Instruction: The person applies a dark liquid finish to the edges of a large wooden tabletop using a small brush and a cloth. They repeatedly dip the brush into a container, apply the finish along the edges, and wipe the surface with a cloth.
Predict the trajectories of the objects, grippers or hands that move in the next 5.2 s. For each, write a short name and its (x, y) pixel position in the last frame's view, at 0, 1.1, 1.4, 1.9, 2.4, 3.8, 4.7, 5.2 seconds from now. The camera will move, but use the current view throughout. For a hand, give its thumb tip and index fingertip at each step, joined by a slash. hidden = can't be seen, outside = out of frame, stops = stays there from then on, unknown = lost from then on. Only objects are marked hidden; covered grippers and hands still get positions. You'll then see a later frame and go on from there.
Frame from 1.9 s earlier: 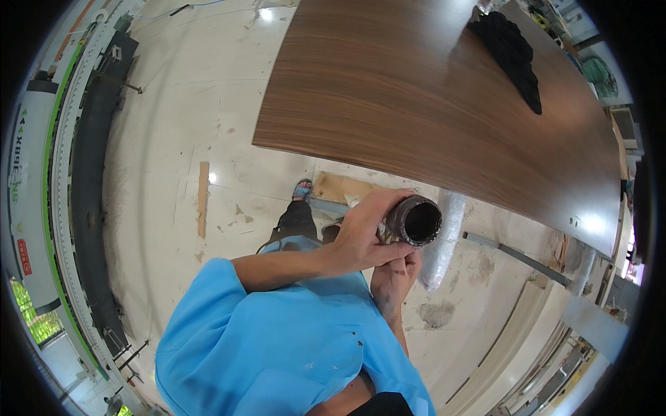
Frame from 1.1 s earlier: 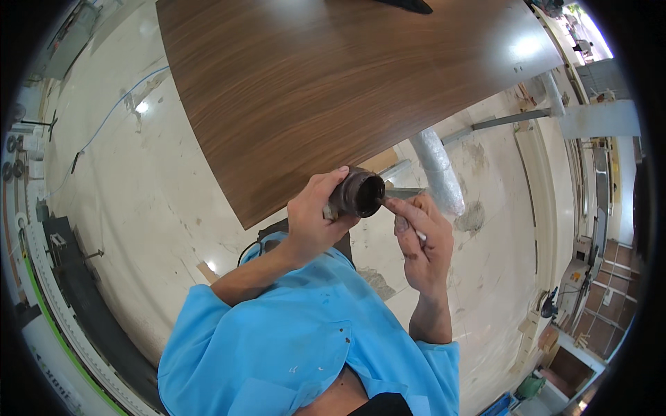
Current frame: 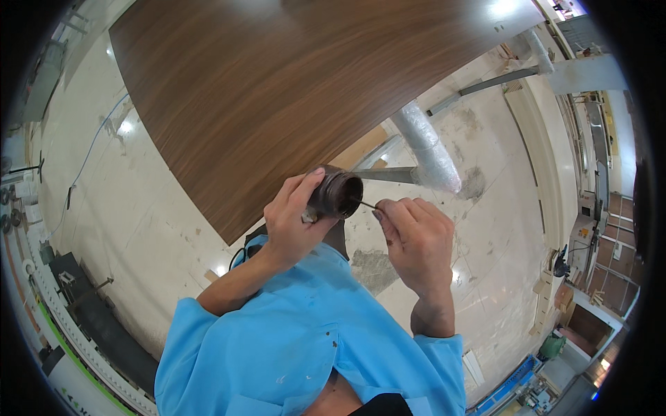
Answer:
jar of dark finish: (336, 194) (329, 199) (330, 198) (330, 198) (333, 195) (335, 188) (360, 171) (306, 162)
small thin brush: (373, 207) (370, 144) (380, 134) (366, 150) (375, 146) (396, 120) (397, 123) (363, 156)
white cloth: hidden (307, 216) (307, 215) (307, 216) (311, 212) (314, 204) (343, 188) (341, 178)
left hand: (336, 209)/(320, 171) (338, 219)/(309, 172) (341, 216)/(310, 171) (341, 218)/(310, 172) (346, 215)/(315, 169) (347, 206)/(315, 158) (376, 190)/(339, 141) (330, 181)/(279, 130)
right hand: (382, 216)/(385, 211) (375, 152)/(377, 149) (378, 148)/(380, 145) (367, 156)/(368, 154) (372, 151)/(375, 148) (403, 129)/(405, 129) (398, 131)/(402, 129) (364, 162)/(370, 158)

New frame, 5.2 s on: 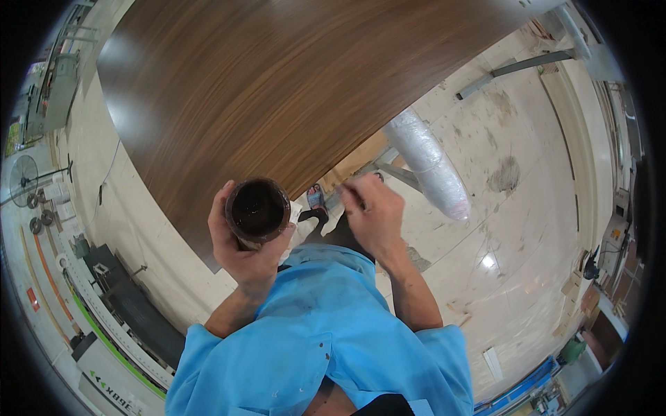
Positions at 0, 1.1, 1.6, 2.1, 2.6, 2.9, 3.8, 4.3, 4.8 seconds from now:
jar of dark finish: (257, 212) (198, 236) (200, 240) (211, 236) (210, 228) (201, 226) (214, 222) (285, 280) (288, 261)
small thin brush: (342, 182) (288, 228) (305, 204) hidden hidden hidden hidden hidden (315, 225)
white cloth: (298, 226) (238, 254) (238, 258) (250, 246) (253, 213) (296, 168) (404, 92) (310, 192) (353, 293)
left hand: (289, 227)/(223, 184) (226, 251)/(172, 215) (228, 255)/(175, 218) (238, 250)/(189, 214) (235, 244)/(186, 206) (233, 237)/(180, 201) (253, 231)/(185, 203) (315, 279)/(254, 278) (321, 259)/(261, 251)
right hand: (345, 189)/(351, 185) (299, 227)/(304, 227) (300, 225)/(304, 224) (258, 260)/(259, 219) (256, 230)/(256, 198) (307, 181)/(304, 155) (417, 109)/(420, 85) (282, 242)/(257, 230) (328, 261)/(308, 223)

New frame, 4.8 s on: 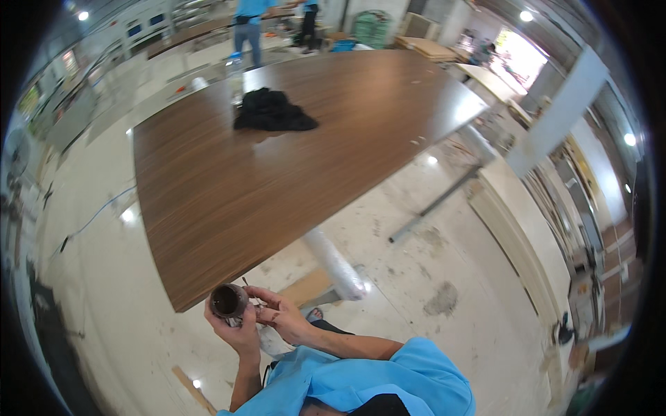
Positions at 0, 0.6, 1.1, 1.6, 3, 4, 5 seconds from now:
jar of dark finish: (229, 303) (320, 244) (364, 224) (365, 223) (333, 261) stops
small thin brush: (250, 288) (325, 249) (391, 211) (385, 212) (348, 217) (327, 231) (327, 232)
white cloth: (271, 337) (345, 287) (373, 247) (364, 241) (356, 286) stops
left hand: (250, 305)/(213, 293) (339, 248)/(309, 228) (370, 234)/(350, 210) (369, 234)/(351, 210) (346, 265)/(316, 250) (350, 265)/(320, 248) (353, 268)/(321, 250)
right hand: (255, 312)/(246, 289) (382, 231)/(376, 225) (399, 213)/(398, 207) (392, 214)/(391, 209) (350, 220)/(350, 219) (332, 236)/(334, 234) (330, 237)/(333, 235)

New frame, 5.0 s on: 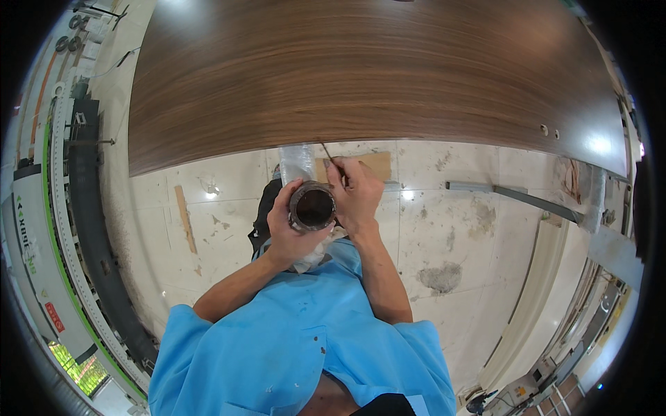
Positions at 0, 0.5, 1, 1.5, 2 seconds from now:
jar of dark finish: (311, 207) (309, 206) (306, 205) (300, 203) (293, 200)
small thin brush: (330, 156) (347, 153) (412, 150) (451, 148) (457, 148)
left hand: (331, 223)/(298, 180) (326, 222)/(296, 179) (323, 219)/(293, 178) (317, 216)/(288, 175) (308, 213)/(281, 175)
right hand: (331, 165)/(336, 165) (350, 161)/(353, 160) (414, 157)/(415, 158) (446, 156)/(444, 157) (453, 156)/(448, 158)

